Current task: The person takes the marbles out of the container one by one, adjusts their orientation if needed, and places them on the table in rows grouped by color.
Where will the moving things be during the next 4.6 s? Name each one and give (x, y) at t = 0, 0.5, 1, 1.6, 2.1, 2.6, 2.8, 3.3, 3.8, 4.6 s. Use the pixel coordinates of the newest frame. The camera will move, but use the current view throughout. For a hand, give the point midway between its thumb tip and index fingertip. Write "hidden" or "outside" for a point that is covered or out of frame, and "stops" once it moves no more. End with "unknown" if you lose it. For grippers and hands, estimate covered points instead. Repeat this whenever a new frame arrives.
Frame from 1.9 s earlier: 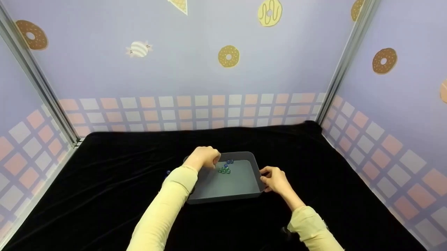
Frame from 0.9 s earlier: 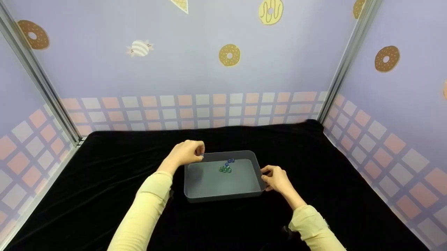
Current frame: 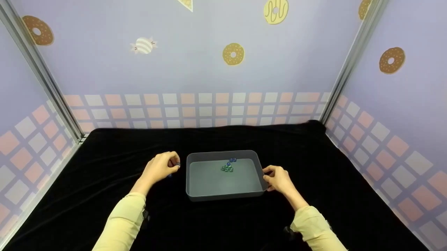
blue marble: (178, 165) (172, 175) (169, 180) stops
left hand: (177, 162) (170, 173) (167, 177) (167, 179) (165, 176) (165, 173) (164, 170) (172, 157) (186, 150) (211, 151)

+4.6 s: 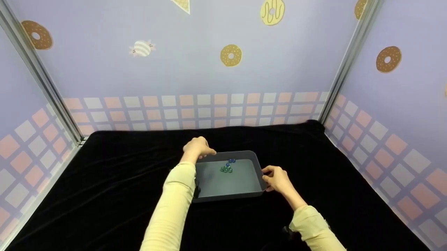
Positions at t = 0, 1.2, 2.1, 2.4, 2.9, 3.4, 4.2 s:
left hand: (210, 152) (226, 152) (225, 159) (225, 157) (225, 161) (223, 154) (218, 152)

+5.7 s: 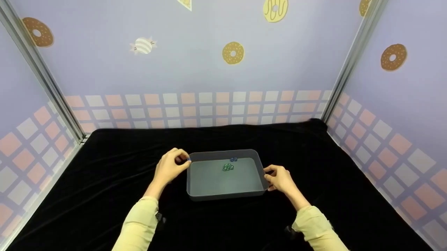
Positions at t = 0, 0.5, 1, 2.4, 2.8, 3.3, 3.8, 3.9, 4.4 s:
blue marble: (189, 160) (180, 166) (170, 178) (168, 189) stops
left hand: (188, 158) (178, 165) (168, 176) (165, 187) (163, 185) (161, 179) (163, 161) (164, 158) (176, 143)

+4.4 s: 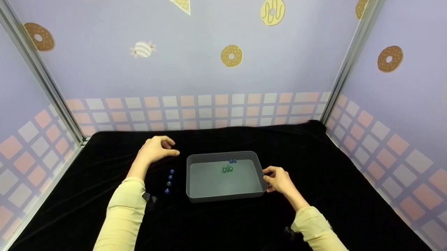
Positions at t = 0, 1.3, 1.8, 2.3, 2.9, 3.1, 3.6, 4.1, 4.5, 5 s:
left hand: (175, 146) (213, 140) (227, 144) (233, 151) (231, 158) (231, 159) (226, 160) (223, 161) (225, 160) (223, 157)

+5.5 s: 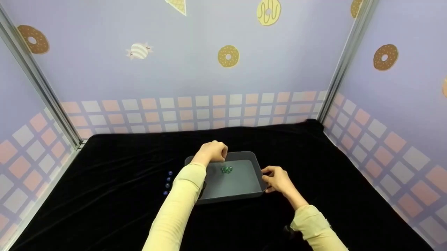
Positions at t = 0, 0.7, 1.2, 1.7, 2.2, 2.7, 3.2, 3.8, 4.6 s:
blue marble: hidden hidden hidden hidden hidden (196, 154) (186, 160) (176, 168) (168, 187)
left hand: (220, 156) (218, 154) (214, 152) (209, 152) (202, 152) (194, 152) (185, 156) (175, 166) (166, 184)

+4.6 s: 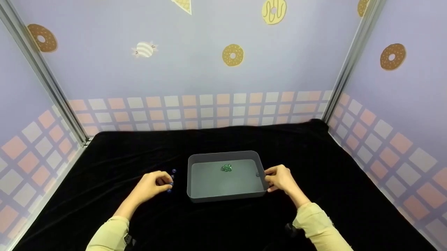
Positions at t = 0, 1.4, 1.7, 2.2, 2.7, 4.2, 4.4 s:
blue marble: (172, 184) (168, 199) stops
left hand: (170, 182) (166, 197) (167, 196) (165, 195) (165, 190) (171, 165) (176, 159)

